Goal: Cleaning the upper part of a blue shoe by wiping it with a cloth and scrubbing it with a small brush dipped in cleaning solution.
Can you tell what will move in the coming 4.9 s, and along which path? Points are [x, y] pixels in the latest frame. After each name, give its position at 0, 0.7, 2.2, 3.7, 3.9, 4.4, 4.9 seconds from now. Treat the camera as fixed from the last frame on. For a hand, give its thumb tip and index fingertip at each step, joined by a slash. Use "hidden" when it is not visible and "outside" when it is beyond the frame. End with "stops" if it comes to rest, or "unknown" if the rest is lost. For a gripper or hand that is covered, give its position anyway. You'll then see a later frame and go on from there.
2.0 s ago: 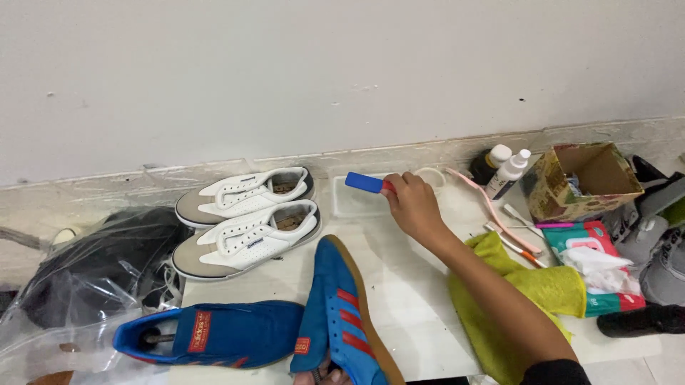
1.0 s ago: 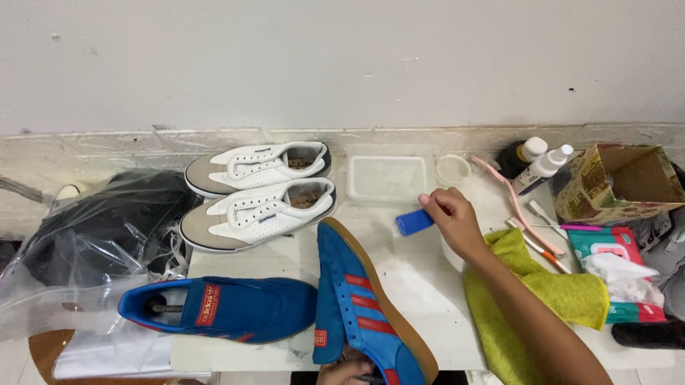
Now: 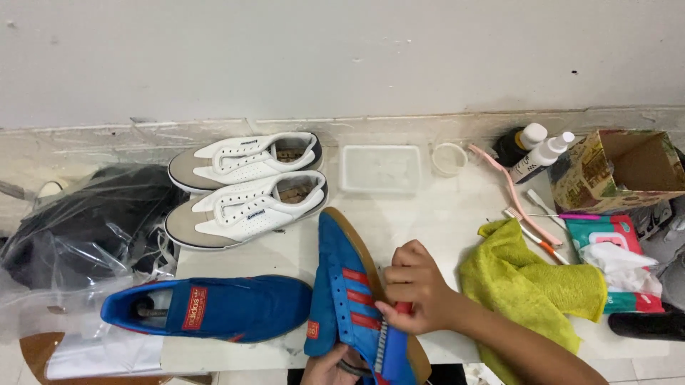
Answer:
blue scrub brush with red handle: [397, 336] [406, 270] [397, 296] [394, 303] [387, 332] [415, 293] [416, 288]
blue sneaker with red stripes: [355, 306] [377, 310] [366, 307] [367, 302] [367, 302] [362, 298] [361, 298]
left hand: [346, 344]/[350, 311] [323, 330]/[341, 323] [367, 357]/[297, 324] [373, 367]/[301, 325] [286, 336]/[307, 311] [353, 359]/[286, 322] [353, 356]/[289, 322]
right hand: [380, 305]/[400, 307] [388, 241]/[396, 254] [398, 256]/[413, 272] [399, 261]/[407, 279] [385, 293]/[395, 304] [430, 255]/[435, 267] [425, 251]/[436, 270]

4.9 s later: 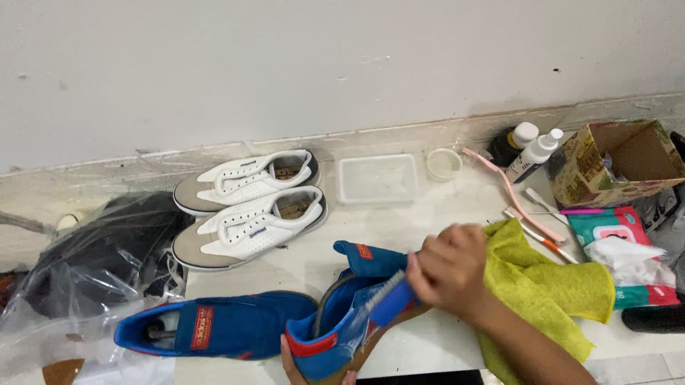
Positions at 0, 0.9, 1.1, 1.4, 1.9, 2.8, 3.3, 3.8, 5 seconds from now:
blue scrub brush with red handle: [405, 292] [406, 275] [402, 285] [408, 302] [410, 315] [425, 293] [426, 286] [444, 269] [387, 187]
left hand: [357, 365]/[292, 334] [348, 368]/[287, 339] [337, 368]/[276, 352] [351, 356]/[279, 341] [346, 342]/[287, 337] [356, 355]/[286, 336] [325, 344]/[286, 343] [341, 349]/[293, 335] [309, 338]/[278, 321]
right hand: [411, 255]/[423, 272] [414, 234]/[420, 254] [411, 244]/[418, 261] [417, 263]/[421, 274] [409, 280]/[422, 291] [430, 255]/[440, 272] [425, 244]/[434, 260] [448, 243]/[458, 261] [395, 181]/[415, 184]

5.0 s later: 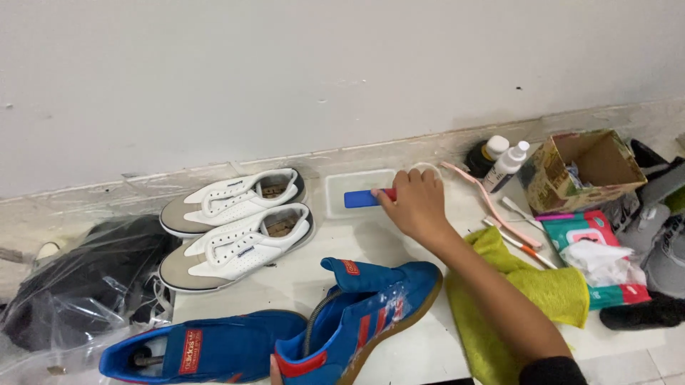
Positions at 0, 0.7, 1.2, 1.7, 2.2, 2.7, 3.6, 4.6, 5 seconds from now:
blue scrub brush with red handle: [374, 197] [374, 178] [420, 270] [392, 337] [395, 305] [382, 315] [366, 313] [398, 303] [421, 278]
left hand: [302, 350]/[271, 335] [291, 375]/[281, 349] [268, 350]/[301, 335] [290, 376]/[292, 348] [317, 371]/[291, 344] [343, 370]/[286, 350] [350, 377]/[289, 351] [343, 374]/[284, 347] [319, 369]/[280, 345]
right hand: [381, 191]/[400, 192] [376, 180]/[397, 181] [409, 248]/[432, 255] [390, 296]/[411, 304] [394, 270]/[413, 282] [376, 282]/[400, 294] [354, 283]/[380, 290] [393, 277]/[414, 287] [419, 251]/[435, 266]

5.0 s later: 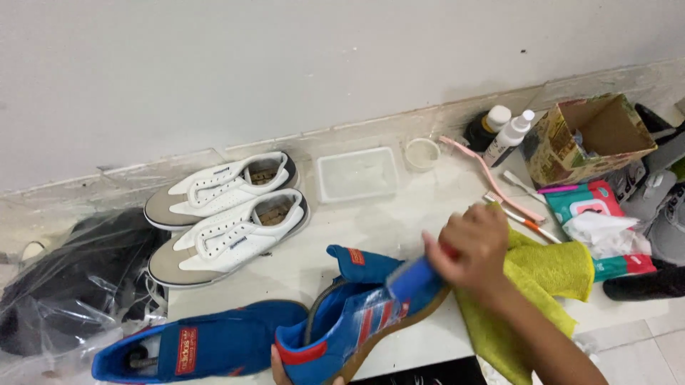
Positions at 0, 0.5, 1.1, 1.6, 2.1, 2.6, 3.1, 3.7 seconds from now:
blue scrub brush with red handle: [423, 271] [418, 309] [422, 315] [404, 319] [395, 310] [388, 341] [367, 348] [363, 330]
left hand: [320, 365]/[279, 342] [351, 355]/[281, 344] [348, 359]/[284, 347] [353, 373]/[289, 342] stops
right hand: [420, 242]/[437, 258] [415, 270]/[437, 285] [425, 275]/[442, 289] [406, 282]/[426, 298] [392, 277]/[415, 291] [386, 303]/[404, 311] [370, 293]/[390, 305] [365, 282]/[380, 297]

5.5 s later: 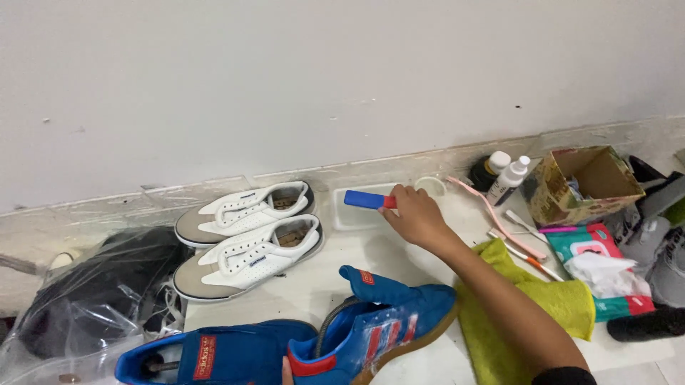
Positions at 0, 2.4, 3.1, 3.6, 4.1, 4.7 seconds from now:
blue scrub brush with red handle: [378, 201] [414, 331] [419, 335] [408, 312] [398, 311] [378, 322]
right hand: [385, 210]/[396, 203] [415, 288]/[431, 295] [422, 297]/[433, 303] [415, 277]/[426, 289] [396, 280]/[409, 289] [374, 287]/[381, 291]

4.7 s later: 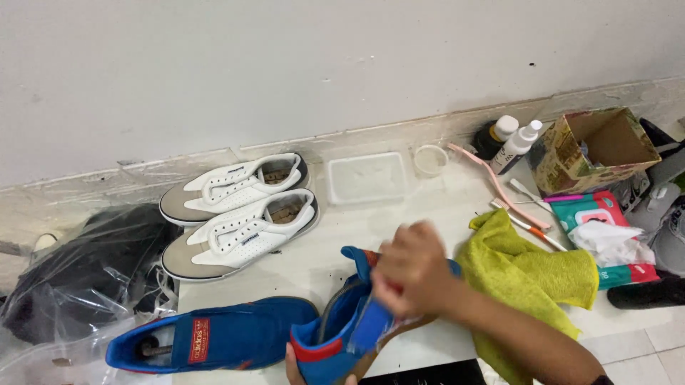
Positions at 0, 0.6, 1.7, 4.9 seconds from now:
blue scrub brush with red handle: [379, 312] [384, 318] [395, 306] [446, 271]
right hand: [375, 275]/[382, 280] [392, 274]/[401, 284] [399, 279]/[411, 289] [444, 247]/[458, 262]

